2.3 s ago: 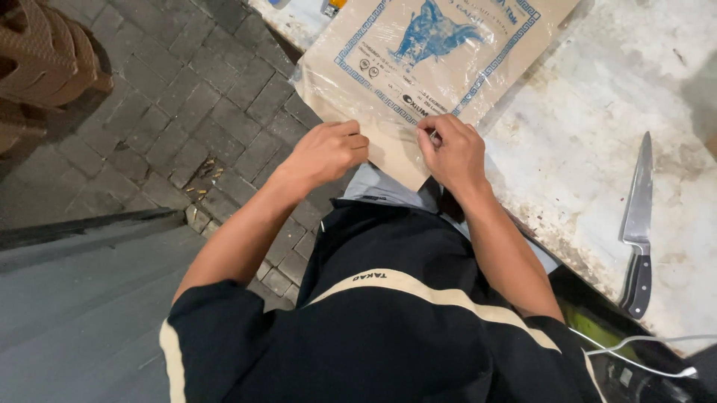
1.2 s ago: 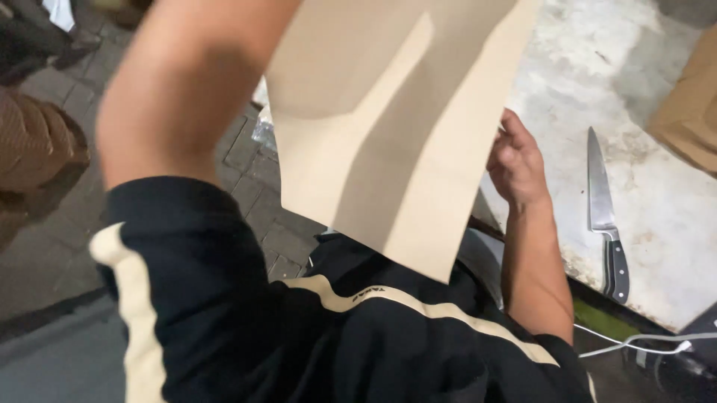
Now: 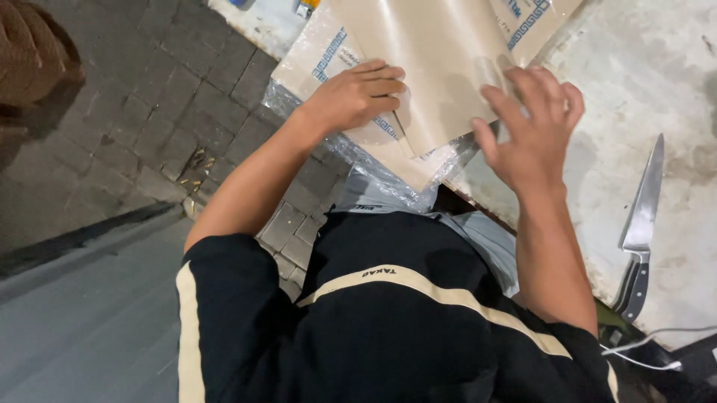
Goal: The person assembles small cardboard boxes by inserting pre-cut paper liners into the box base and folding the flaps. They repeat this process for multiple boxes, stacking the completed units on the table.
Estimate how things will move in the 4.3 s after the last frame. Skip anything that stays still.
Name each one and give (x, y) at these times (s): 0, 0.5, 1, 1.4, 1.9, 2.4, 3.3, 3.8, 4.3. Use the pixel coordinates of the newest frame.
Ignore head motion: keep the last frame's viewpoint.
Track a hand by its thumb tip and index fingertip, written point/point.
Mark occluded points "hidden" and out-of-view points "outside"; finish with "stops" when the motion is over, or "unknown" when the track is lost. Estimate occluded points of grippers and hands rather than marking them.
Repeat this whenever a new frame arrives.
brown paper sheet: (435, 62) (427, 65) (427, 70) (428, 72) (416, 70) (414, 69) (413, 55) (397, 55) (414, 58)
left hand: (386, 95)/(390, 106) (378, 99)/(380, 105) (374, 102)/(375, 110) (376, 108)/(386, 114) (439, 81)/(457, 31) (442, 82)/(476, 3) (438, 87)/outside (437, 84)/outside (443, 4)/outside
right hand: (476, 113)/(486, 92) (451, 126)/(458, 102) (450, 131)/(456, 104) (451, 135)/(455, 110) (444, 144)/(451, 115) (443, 144)/(454, 114) (480, 101)/(503, 64) (430, 89)/(465, 43) (437, 129)/(465, 83)

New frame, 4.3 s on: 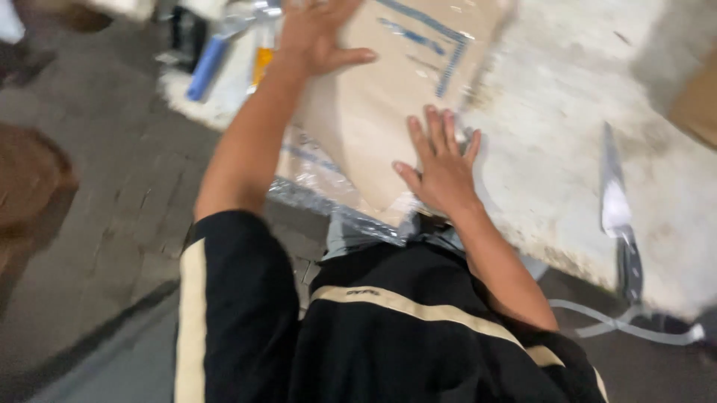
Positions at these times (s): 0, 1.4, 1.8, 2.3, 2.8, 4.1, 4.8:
brown paper sheet: (361, 106) (358, 128) (357, 128) (354, 116) (359, 134) (361, 136) (364, 131)
black-handled chef's knife: (617, 218) (465, 253) (464, 245) (435, 214) (412, 205) (420, 197) (427, 200)
left hand: (374, 56)/outside (403, 188)/(401, 152) (402, 188)/(400, 157) (408, 148)/(392, 107) (418, 162)/(407, 113) (434, 181)/(421, 118) (432, 191)/(425, 122)
right hand: (398, 163)/(412, 117) (486, 292)/(483, 272) (482, 286)/(481, 267) (445, 264)/(451, 234) (402, 242)/(411, 234) (413, 234)/(415, 230) (415, 237)/(419, 236)

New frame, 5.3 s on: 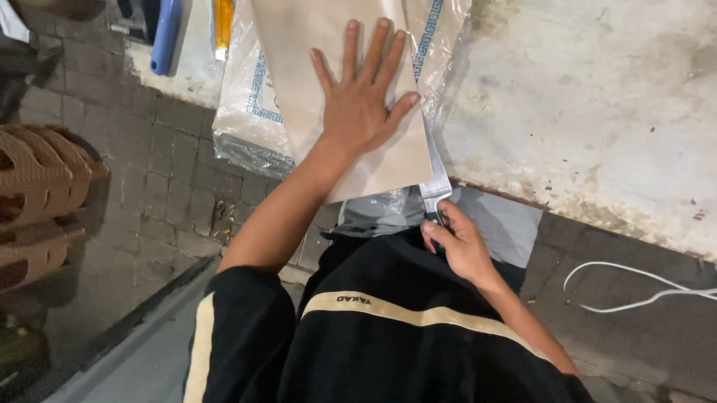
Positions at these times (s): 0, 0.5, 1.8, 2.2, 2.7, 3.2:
brown paper sheet: (342, 87) (340, 85) (344, 112) (355, 136) (349, 126) (346, 120)
black-handled chef's knife: (434, 174) (431, 155) (463, 208) (447, 189) (422, 152) (445, 134)
left hand: (420, 96)/(401, 36) (421, 102)/(402, 39) (387, 113)/(403, 86) (404, 142)/(414, 104) (422, 87)/(431, 34) (422, 83)/(428, 27)
right hand: (425, 222)/(422, 216) (412, 198)/(410, 193) (463, 260)/(457, 250) (447, 237)/(439, 221) (402, 195)/(409, 191) (418, 182)/(428, 180)

